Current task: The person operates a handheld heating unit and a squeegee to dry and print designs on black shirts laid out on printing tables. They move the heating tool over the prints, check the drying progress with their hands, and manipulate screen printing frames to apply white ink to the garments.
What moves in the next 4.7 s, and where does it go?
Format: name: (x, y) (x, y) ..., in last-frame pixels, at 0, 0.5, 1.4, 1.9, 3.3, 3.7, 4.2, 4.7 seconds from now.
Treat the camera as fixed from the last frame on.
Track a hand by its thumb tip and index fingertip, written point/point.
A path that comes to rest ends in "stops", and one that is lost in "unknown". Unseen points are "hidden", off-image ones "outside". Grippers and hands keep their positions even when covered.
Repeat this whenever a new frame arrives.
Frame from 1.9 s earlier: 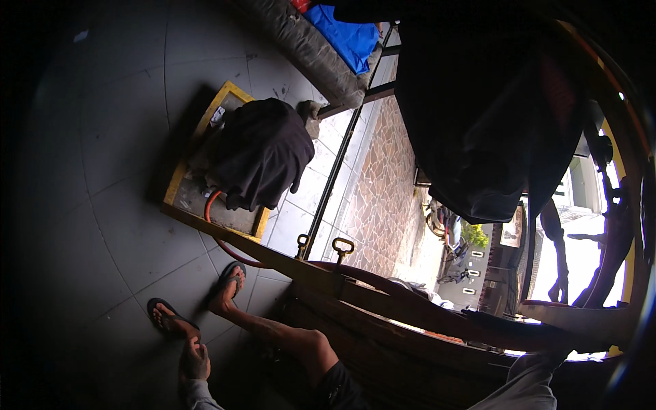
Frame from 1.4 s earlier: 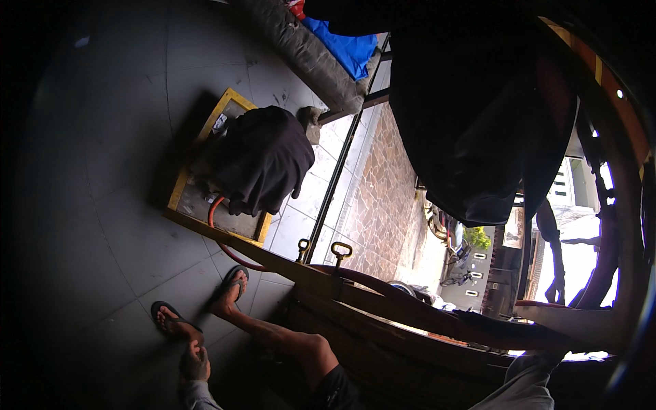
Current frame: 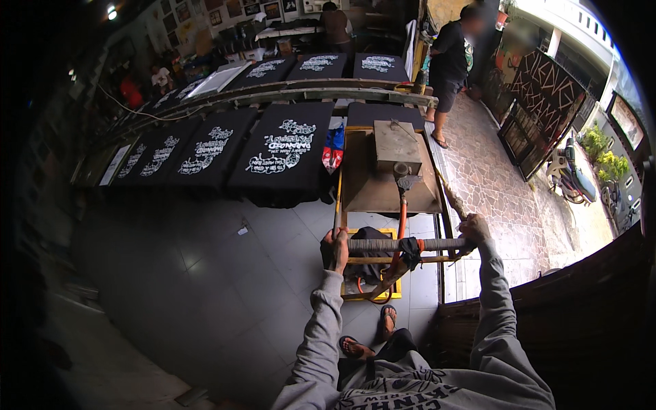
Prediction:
metal heating unit on a yellow frame: (394, 184) (393, 183) (387, 189) (361, 204) (301, 165) (297, 145) (297, 133) (293, 124)
left hand: (341, 230)/(345, 232) (330, 239)/(337, 240) (324, 276)/(326, 278) (323, 325)/(324, 323) (265, 263)/(267, 263) (255, 217)/(259, 220) (257, 197)/(257, 197) (256, 187)/(259, 188)
right hand: (460, 235)/(462, 232) (453, 243)/(455, 239) (454, 244)/(453, 244) (439, 237)/(443, 238) (375, 178)/(381, 180) (365, 161)/(373, 161) (360, 146)/(369, 147) (354, 131)/(362, 134)

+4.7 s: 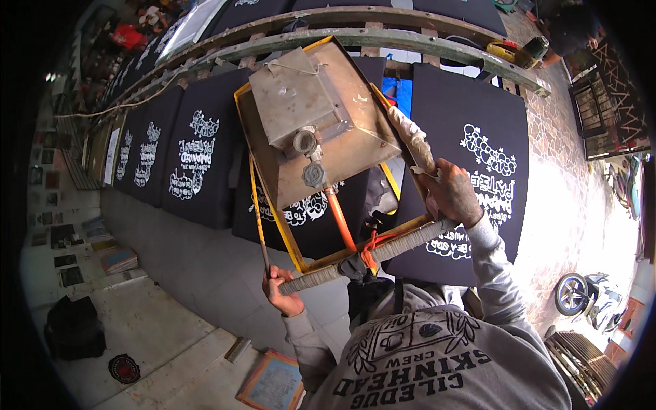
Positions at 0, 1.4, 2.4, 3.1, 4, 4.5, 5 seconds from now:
metal heating unit on a yellow frame: (311, 154) (316, 148) (315, 148) (317, 147) (315, 191) (319, 191) (321, 184)
right hand: (422, 177)/(434, 178) (475, 270)/(489, 251) (477, 274)/(490, 256) (505, 289)/(488, 276) (421, 268)/(430, 249) (410, 269)/(418, 250) (428, 253)/(435, 234)

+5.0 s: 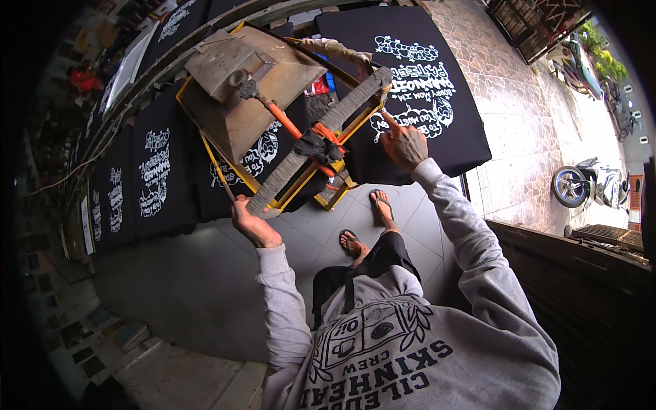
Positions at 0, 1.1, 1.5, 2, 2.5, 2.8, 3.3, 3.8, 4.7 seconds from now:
metal heating unit on a yellow frame: (251, 94) (240, 112) (243, 114) (263, 118) (302, 138) (325, 149) (352, 185) (350, 189) (337, 197)
left hand: (238, 200)/(245, 197) (250, 199)/(256, 200) (254, 203)/(262, 203) (254, 211)/(264, 210) (262, 234)/(273, 234) (275, 239)/(282, 242) (276, 242)/(284, 245) (276, 241)/(282, 244) (267, 244)/(274, 248)
right hand: (386, 136)/(384, 117) (376, 75)/(373, 73) (392, 90)/(381, 75) (407, 106)/(405, 98) (443, 166)/(445, 164) (459, 212)/(459, 208) (456, 272)/(453, 268) (457, 272)/(447, 271) (449, 278)/(439, 277)

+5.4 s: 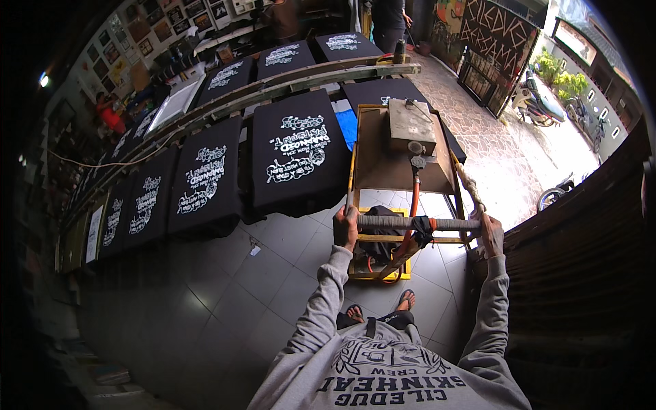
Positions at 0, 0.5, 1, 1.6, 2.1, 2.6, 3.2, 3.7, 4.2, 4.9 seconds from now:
metal heating unit on a yellow frame: (409, 159) (406, 156) (393, 164) (355, 184) (343, 185) (341, 166) (328, 154) (312, 141) (305, 129) (300, 127)
left hand: (353, 206)/(354, 216) (350, 206)/(352, 212) (336, 230)/(340, 239) (329, 289)/(327, 288) (332, 292)/(333, 293) (362, 258)/(367, 262) (360, 226)/(362, 230) (332, 203)/(336, 206) (318, 185)/(321, 187) (313, 183)/(314, 184)
right hand: (486, 211)/(478, 224) (484, 210)/(476, 222) (477, 217)/(475, 225) (462, 217)/(461, 221) (456, 201)/(456, 205) (450, 157)/(448, 164) (431, 141)/(429, 141) (405, 118)/(403, 121) (391, 105)/(386, 109) (384, 100)/(379, 103)

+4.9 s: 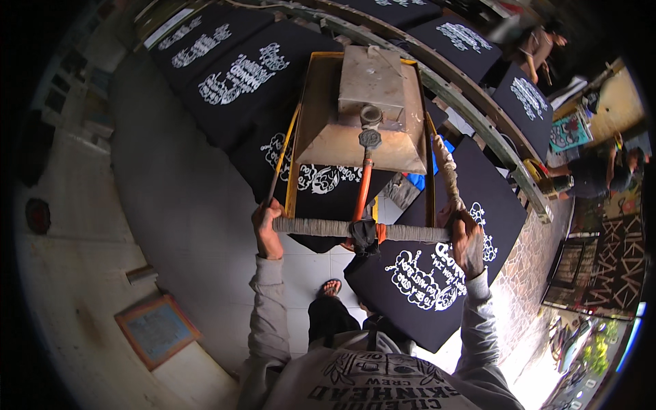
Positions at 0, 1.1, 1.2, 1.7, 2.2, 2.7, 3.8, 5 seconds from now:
metal heating unit on a yellow frame: (366, 125) (373, 149) (375, 147) (382, 152) (330, 177) (330, 177) (483, 206) (416, 116)
left hand: (272, 208)/(277, 208) (260, 202)/(253, 175) (260, 201)/(236, 168) (306, 199)/(298, 157) (290, 252)/(276, 228) (275, 318)/(272, 315) (298, 336)/(290, 338) (268, 256)/(250, 243)

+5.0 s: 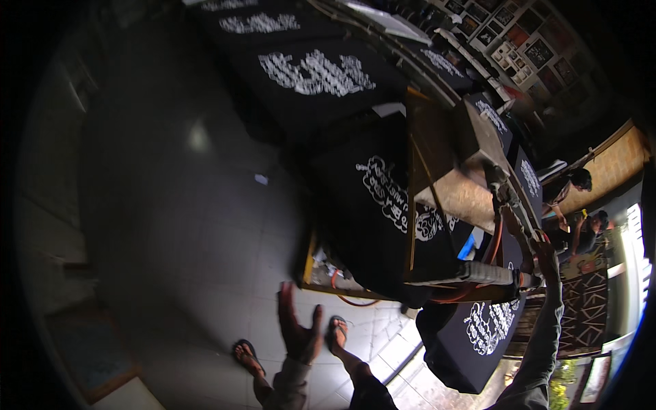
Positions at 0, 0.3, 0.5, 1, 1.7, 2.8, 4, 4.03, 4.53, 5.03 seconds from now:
metal heating unit on a yellow frame: (466, 184) (441, 179) (441, 178) (446, 187) (442, 206) (437, 198) (438, 209) (439, 210) (436, 207) (441, 204)
left hand: (321, 313)/(292, 291) (512, 260)/(509, 218) (488, 255)/(470, 242) (472, 258)/(448, 268) (447, 288)/(432, 303) (422, 237)/(400, 239) (376, 177)/(354, 171) (378, 177)/(355, 170) (382, 168)/(359, 164) (382, 165)/(361, 161)
right hand: (534, 248)/(539, 243) (506, 265)/(510, 262) (493, 266)/(497, 257) (495, 277)/(496, 275) (491, 313)/(495, 310) (485, 311)/(490, 309) (468, 326)/(475, 327) stops

